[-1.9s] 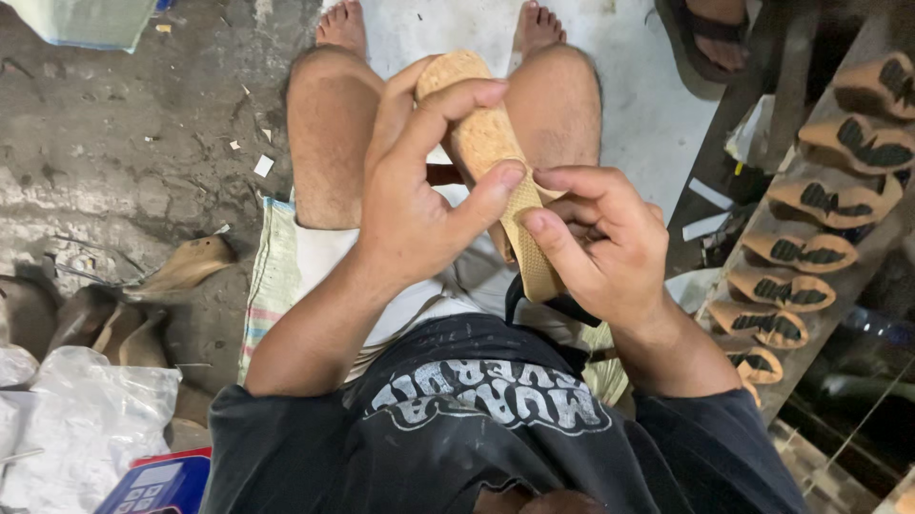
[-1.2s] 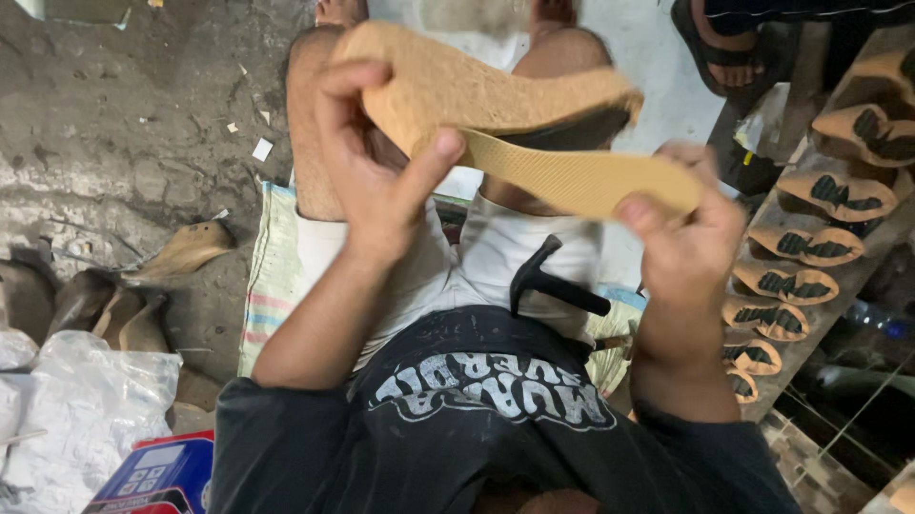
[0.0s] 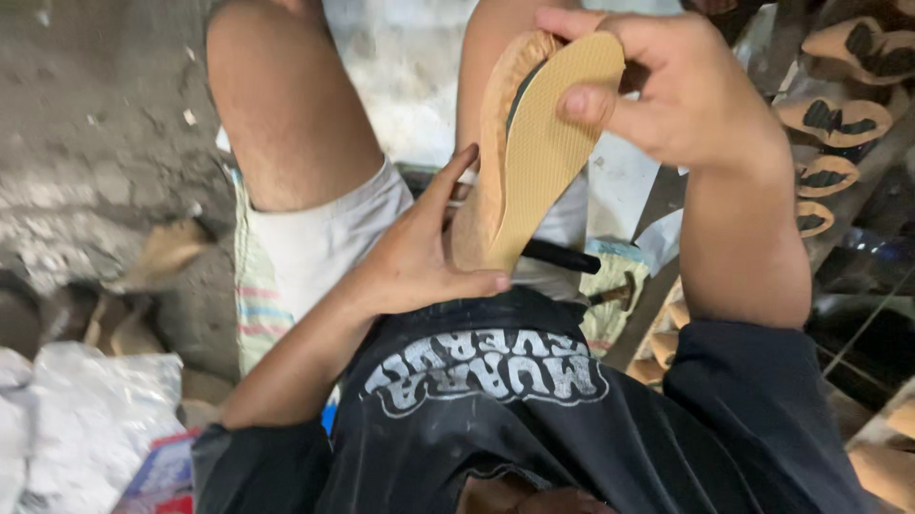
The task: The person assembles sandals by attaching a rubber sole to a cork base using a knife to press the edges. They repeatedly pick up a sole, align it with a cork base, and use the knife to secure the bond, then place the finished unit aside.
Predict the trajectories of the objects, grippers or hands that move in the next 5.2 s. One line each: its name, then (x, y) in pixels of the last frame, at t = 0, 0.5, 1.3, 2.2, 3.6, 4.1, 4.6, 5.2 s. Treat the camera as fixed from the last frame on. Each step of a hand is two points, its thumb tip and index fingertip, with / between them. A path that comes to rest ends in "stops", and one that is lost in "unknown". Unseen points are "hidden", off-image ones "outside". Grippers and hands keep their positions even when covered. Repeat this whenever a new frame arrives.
cork wedge base: (492, 157) (436, 182) (395, 169) (431, 117) (437, 209) (427, 193) (423, 195) (425, 202)
tan rubber sole: (546, 150) (475, 213) (419, 222) (436, 199) (449, 174) (445, 175) (439, 171) (442, 178)
black hammer: (555, 256) (555, 256) (555, 256) (555, 256) (587, 238) (526, 219) (516, 166) (522, 163)
left hand: (509, 287)/(471, 143) (493, 277)/(459, 175) (410, 245)/(357, 140) (440, 155)/(412, 102) (388, 99)/(396, 102) (394, 101)/(387, 83) (396, 108)/(403, 103) (468, 191)/(395, 110)
right hand: (566, 101)/(555, 41) (472, 168)/(478, 130) (466, 213)/(486, 194) (458, 147)/(470, 100) (544, 238)/(544, 215) (484, 226)/(485, 212) (464, 177)/(468, 162) (474, 175)/(472, 161)

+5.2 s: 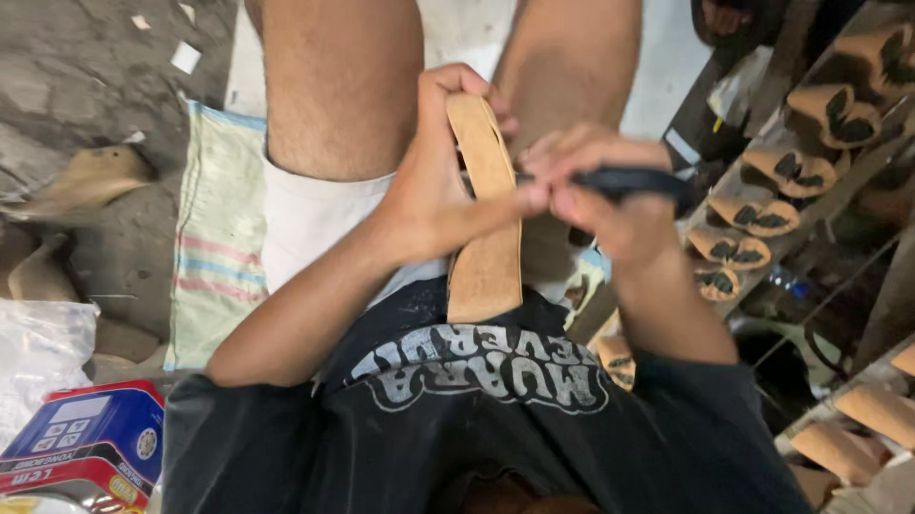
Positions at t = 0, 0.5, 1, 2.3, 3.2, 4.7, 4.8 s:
cork wedge base: (489, 200) (605, 268) (591, 175) hidden (538, 183) (629, 187) (627, 184)
tan rubber sole: (513, 178) (631, 271) hidden hidden (574, 208) (660, 192) (658, 189)
black hammer: (615, 181) (753, 326) (712, 367) (616, 295) (652, 124) (664, 281) (656, 263)
left hand: (537, 197)/(478, 95) (612, 289)/(668, 220) (625, 269)/(701, 296) unknown
right hand: (552, 183)/(546, 166) (670, 309)/(682, 292) (647, 348)/(662, 328) (566, 274)/(572, 263) (602, 124)/(600, 118) (627, 263)/(630, 253) (623, 249)/(626, 240)

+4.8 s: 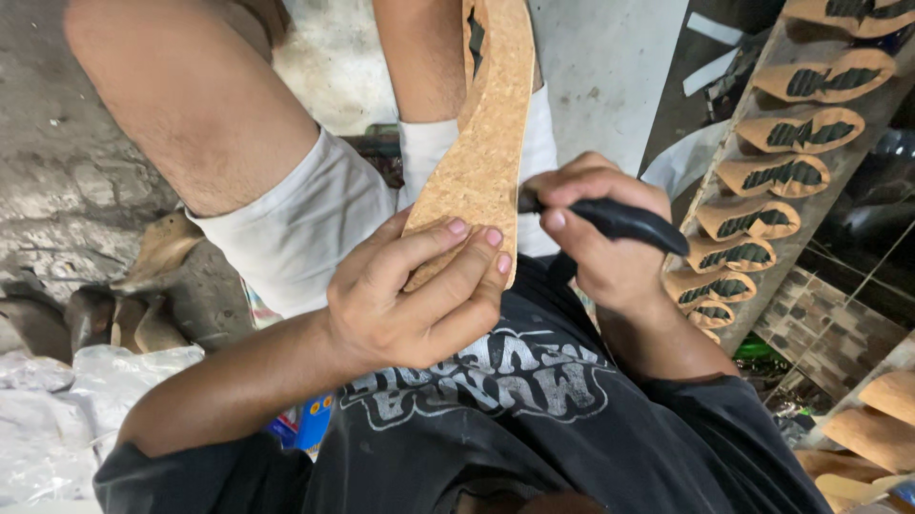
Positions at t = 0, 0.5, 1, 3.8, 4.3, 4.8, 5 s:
cork wedge base: (483, 150) (328, 126) (263, 108) hidden hidden hidden hidden
tan rubber sole: (526, 143) (343, 161) (298, 143) hidden hidden hidden hidden
black hammer: (608, 217) (599, 77) (518, 132) (514, 231) stops
tan rubber sole: hidden hidden hidden hidden outside (264, 120) (296, 134)
left hand: (495, 250)/(479, 274) (318, 217)/(253, 158) (186, 136)/(227, 112) outside (591, 16)/outside (199, 68)/outside outside
right hand: (549, 214)/(550, 202) (506, 86)/(515, 72) (379, 139)/(370, 122) unknown

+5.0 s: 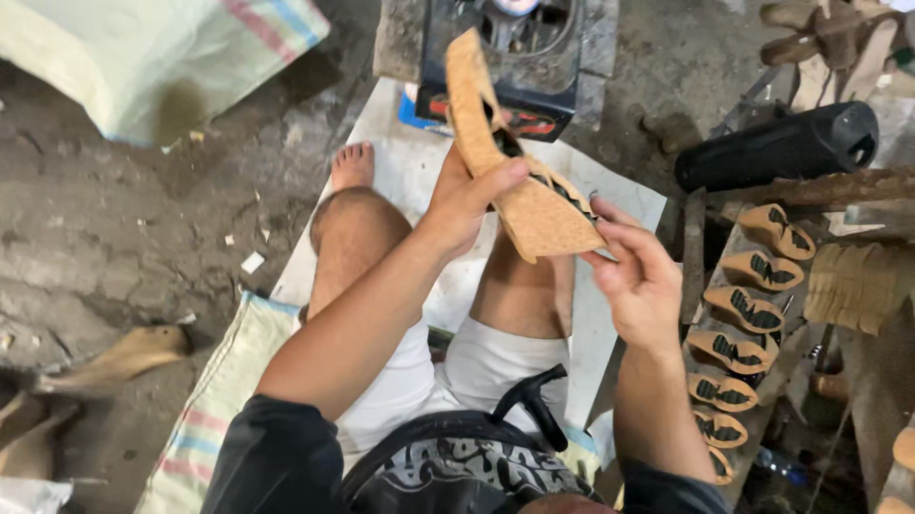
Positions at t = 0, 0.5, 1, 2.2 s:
cork wedge base: (515, 178) outside outside (452, 351)
tan rubber sole: (515, 243) (439, 138) (447, 97) (550, 168)
left hand: (521, 166)/(508, 116) (461, 102)/(420, 94) (473, 89)/(458, 91) (590, 200)/(541, 137)
right hand: (599, 262)/(603, 222) (564, 25)/(580, 8) outside (579, 265)/(595, 249)

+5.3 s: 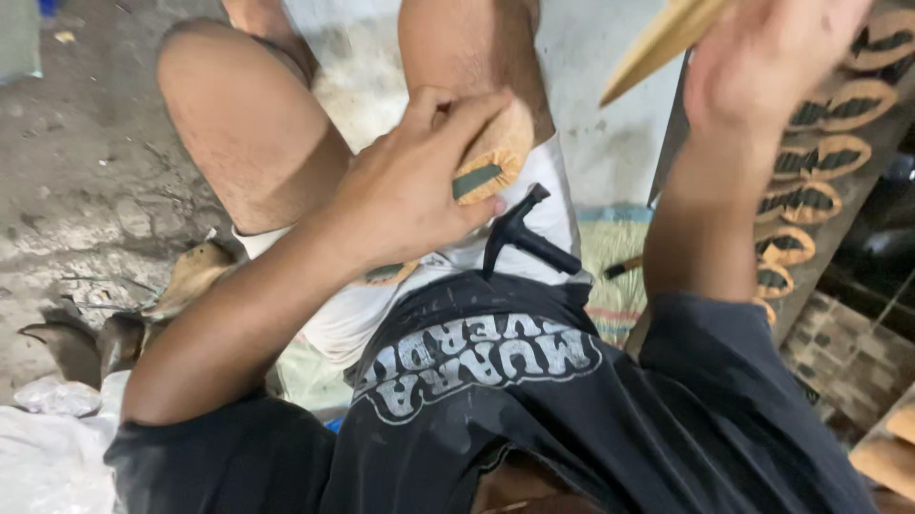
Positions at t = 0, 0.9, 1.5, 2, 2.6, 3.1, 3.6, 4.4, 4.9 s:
cork wedge base: (479, 164) (290, 55) (268, 65) (296, 74) (315, 87) (297, 44) (410, 129) (382, 176) (357, 156)
tan rubber sole: (665, 40) (458, 140) (403, 156) (406, 191) (418, 199) (415, 118) (453, 95) (424, 198) (397, 207)
left hand: (510, 206)/(501, 71) (262, 57)/outside (188, 126)/outside (367, 154)/(244, 5) (387, 145)/(280, 27) (241, 110)/(130, 50) (420, 242)/(382, 179) (445, 243)/(389, 149) (421, 204)/(329, 89)
right hand: outside (477, 123)/(484, 77) (409, 133)/(414, 87) (428, 146)/(432, 101) (427, 154)/(431, 113) (490, 126)/(497, 85) (488, 10)/(496, 3) (408, 160)/(399, 103) (399, 172)/(390, 123)

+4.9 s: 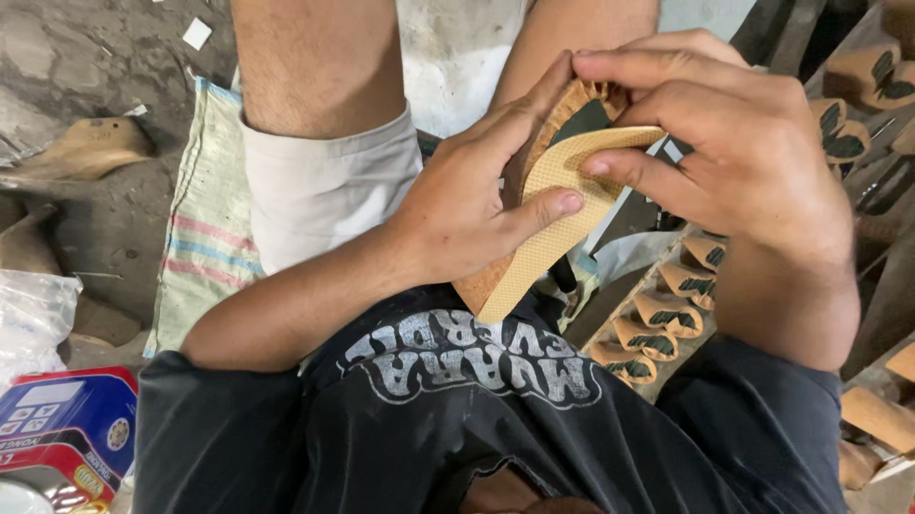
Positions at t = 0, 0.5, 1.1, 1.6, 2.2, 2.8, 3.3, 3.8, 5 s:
black hammer: (562, 274) (562, 274) hidden hidden (614, 245) (570, 219) (580, 134) (566, 27) (675, 329)
cork wedge base: (550, 136) (527, 129) (578, 195) (606, 193) (498, 181) (481, 156) (468, 149) (481, 147) (595, 154)
tan rubber sole: (558, 200) (530, 202) (573, 240) (561, 222) (527, 137) (501, 110) (493, 94) (509, 148) hidden
left hand: (576, 207)/(550, 59) (528, 213)/(521, 96) (566, 233)/(566, 182) (599, 211)/(595, 178) (501, 28)/(513, 33) (469, 26)/(488, 49) (467, 27)/(484, 47) (523, 54)/(498, 4) (598, 280)/(651, 287)
right hand: (589, 170)/(618, 124) (577, 186)/(606, 161) (594, 232)/(613, 188) (620, 198)/(623, 185) (592, 235)/(610, 200) (521, 202)/(530, 190) (516, 124)/(522, 107) (537, 25)/(534, 16) (629, 316)/(640, 297)

